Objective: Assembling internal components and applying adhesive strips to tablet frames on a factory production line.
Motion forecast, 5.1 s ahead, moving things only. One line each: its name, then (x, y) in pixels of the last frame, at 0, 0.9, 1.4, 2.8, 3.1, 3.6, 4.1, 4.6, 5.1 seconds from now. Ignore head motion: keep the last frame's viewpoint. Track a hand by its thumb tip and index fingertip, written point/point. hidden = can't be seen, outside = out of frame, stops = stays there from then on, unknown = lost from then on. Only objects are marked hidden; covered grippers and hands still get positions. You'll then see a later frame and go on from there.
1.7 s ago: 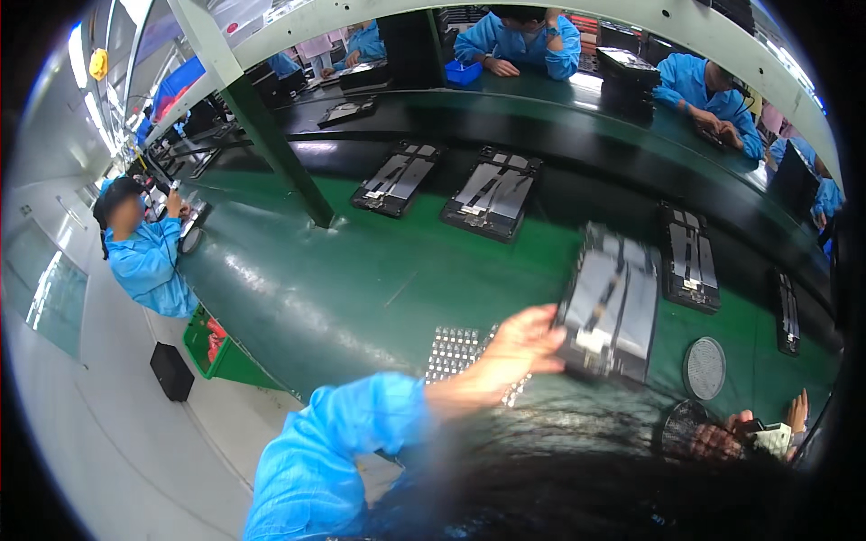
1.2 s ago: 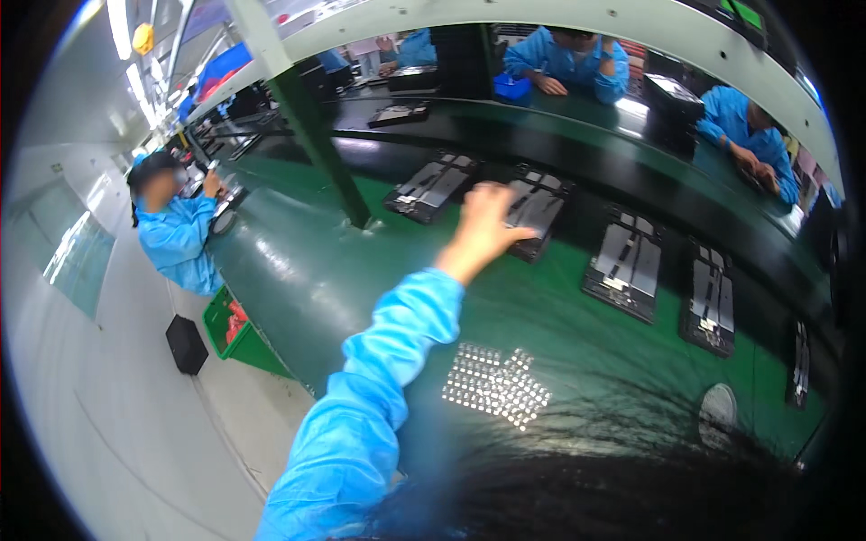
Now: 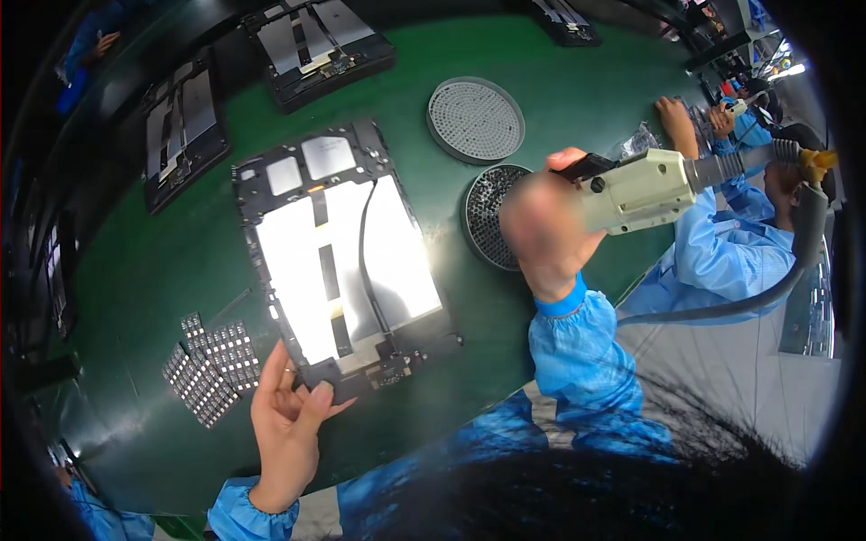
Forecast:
black tablet frame with silver panel: (344, 260) (378, 232) stops
cream electric screwdriver: (636, 192) (640, 151) (646, 155) (586, 175) (576, 171) (430, 231) (381, 235) (371, 243) (374, 213)
left hand: (323, 381)/(298, 334) (246, 326)/(224, 274) (219, 301)/(201, 275) (338, 332)/(337, 317) (336, 327)/(336, 314) (345, 326)/(317, 304) (346, 329)/(321, 299) (345, 323)/(320, 301) (338, 325)/(317, 302)
right hand: (540, 187)/(554, 152) (574, 149)/(576, 115) (529, 165)/(519, 92) (464, 189)/(449, 119) (464, 186)/(442, 115) (319, 265)/(326, 201) (301, 275)/(302, 222) (287, 300)/(285, 263) (282, 295)/(283, 242)

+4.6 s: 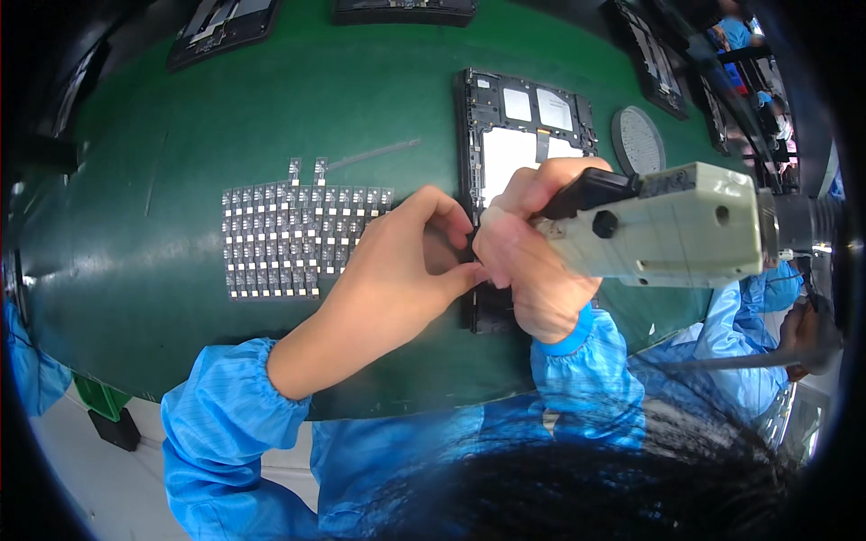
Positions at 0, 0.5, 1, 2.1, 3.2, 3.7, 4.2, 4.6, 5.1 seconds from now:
black tablet frame with silver panel: (528, 183) (528, 183) (528, 183) (528, 183) (528, 183) (528, 183) (528, 183) (546, 61) outside
cream electric screwdriver: (663, 227) (626, 195) (745, 286) (741, 257) (726, 280) (698, 276) (704, 260) (772, 275) (772, 299)
left hand: (478, 271)/(456, 235) (471, 269)/(456, 235) (470, 276)/(449, 238) (477, 275)/(460, 240) (528, 263)/(513, 237) (507, 260)/(494, 233) (514, 297)/(510, 242) (538, 171)/(531, 99) (331, 2)/outside
right hand: (486, 221)/(533, 185) (509, 214)/(542, 164) (696, 249)/(713, 231) (690, 234)/(702, 213) (599, 256)/(653, 203) (548, 259)/(600, 233) (613, 263)/(651, 212) (739, 259)/(746, 218) (750, 268)/(747, 247)

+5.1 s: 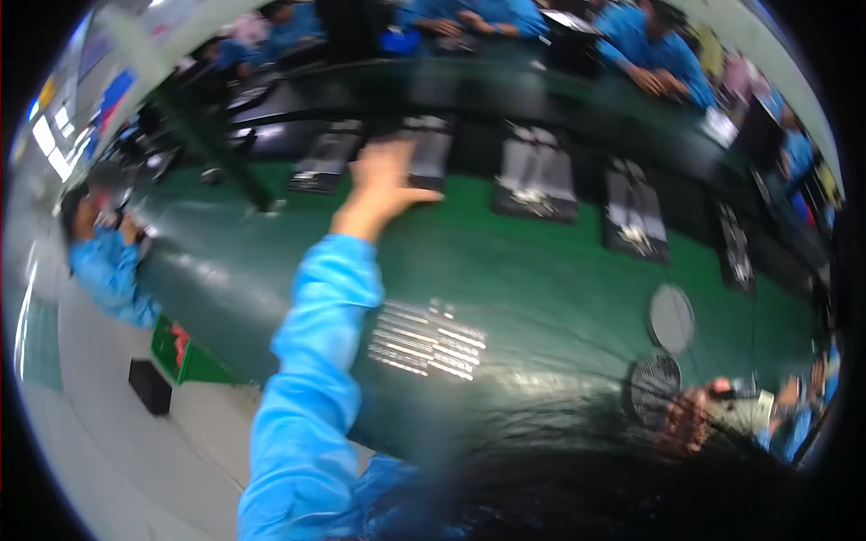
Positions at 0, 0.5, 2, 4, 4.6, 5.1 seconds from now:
black tablet frame with silver panel: (421, 151) (414, 153) (587, 337) stops
cream electric screwdriver: (741, 410) (730, 403) (737, 386) (667, 339) (639, 345) (637, 345)
left hand: (438, 198)/(422, 145) (347, 164)/(357, 162) (460, 310)/(459, 290) (535, 379)/(529, 360) stops
right hand: (709, 387)/(717, 371) (690, 382)/(707, 366) (697, 375)/(711, 347) (594, 334)/(612, 306) (565, 340)/(587, 316) (550, 341)/(574, 323)

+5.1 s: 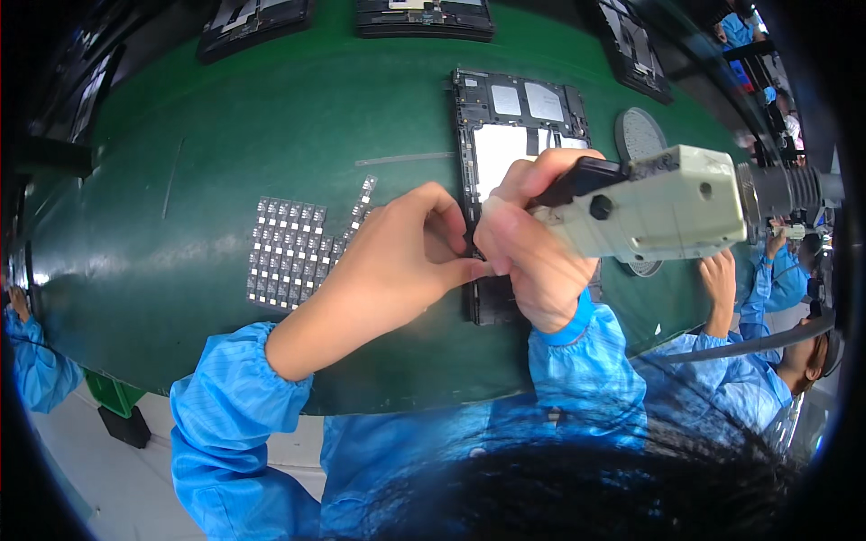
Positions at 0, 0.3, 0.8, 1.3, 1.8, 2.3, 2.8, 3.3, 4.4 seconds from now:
cream electric screwdriver: (649, 208) (607, 208) (754, 269) (745, 264) (740, 240) (722, 250) (699, 256) (742, 273) (714, 268)
left hand: (479, 268)/(451, 239) (465, 265)/(452, 230) (465, 270)/(447, 234) (477, 274)/(460, 234) (474, 261)/(457, 225) (492, 249)/(472, 228) (491, 251)/(473, 231) (507, 260)/(493, 235) (486, 257)/(477, 223)
right hand: (488, 208)/(526, 171) (471, 216)/(504, 187) (676, 233)/(695, 206) (688, 231)/(702, 215) (677, 217)/(688, 202) (580, 235)/(628, 179) (553, 250)/(602, 196) (618, 257)/(672, 198) (564, 252)/(616, 191)

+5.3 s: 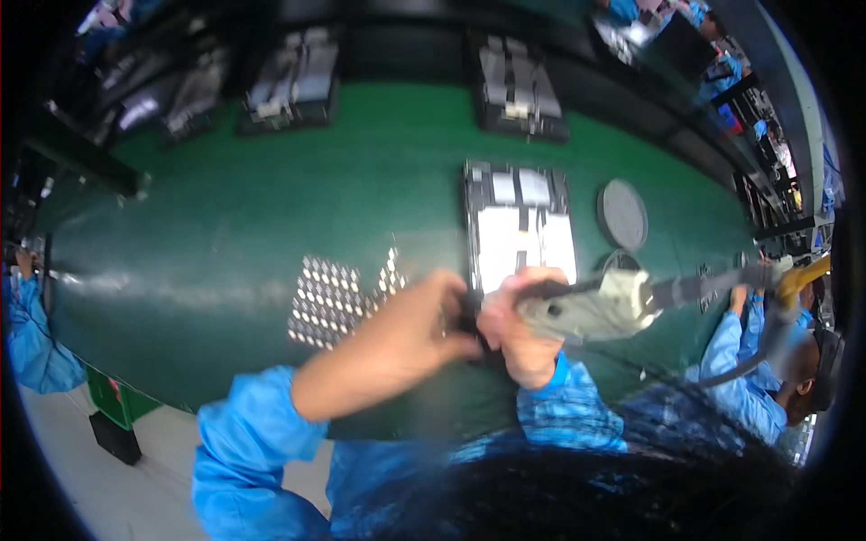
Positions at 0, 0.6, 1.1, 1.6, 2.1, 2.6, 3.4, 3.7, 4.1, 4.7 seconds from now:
black tablet frame with silver panel: (521, 250) (532, 255) (385, 67) (403, 65) stops
black tablet frame with silver panel: (291, 81) (291, 81) (291, 81) (274, 84) (237, 118) (244, 254) stops
black tablet frame with silver panel: (518, 87) (518, 87) (518, 87) (518, 87) (518, 87) (518, 87) (509, 76) (576, 222) (560, 272) (588, 283)
cream electric screwdriver: (593, 308) (734, 320) (732, 286) (726, 293) (721, 299) (743, 306) (742, 329) (728, 321) (723, 314) (731, 313)
left hand: (473, 346)/(461, 293) (486, 334)/(463, 284) (343, 92)/(335, 85) (261, 145)/(225, 104) (178, 177)/(189, 161) (368, 209)/(352, 159) (466, 82)/(466, 94) (523, 285)/(486, 244) (494, 365)/(474, 325) (456, 302)/(462, 260)
right hand: (484, 312)/(518, 276) (697, 301)/(715, 272) (671, 287)/(682, 252) (676, 292)/(685, 261) (681, 292)/(687, 264) (703, 302)/(711, 271) (706, 310)/(718, 295) (692, 298)/(704, 286) (685, 295)/(697, 280) (692, 299)/(702, 288)

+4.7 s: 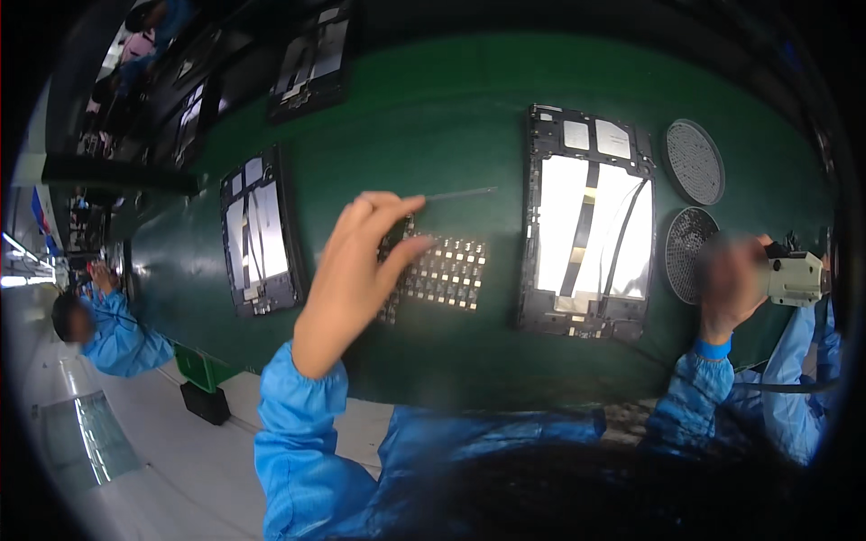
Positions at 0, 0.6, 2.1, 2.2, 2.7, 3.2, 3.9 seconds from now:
cream electric screwdriver: (792, 277) (823, 295) (789, 255) (791, 257) (782, 247) (773, 240) (744, 225)
panel of small black circuit boards: (445, 272) (445, 272) (465, 236) (463, 233) (461, 232) (456, 218) (456, 218)
left hand: (420, 246)/(419, 204) (428, 209)/(423, 187) (443, 196)/(440, 163) (447, 195)/(440, 167) (432, 190)/(425, 181) (521, 262)/(519, 255) (524, 268)/(520, 250)
right hand: (742, 250)/(755, 235) (777, 255)/(791, 214) (727, 232)/(731, 182) (730, 234)/(733, 186) (709, 234)/(713, 181) (700, 229)/(700, 173) (636, 216)/(642, 157)

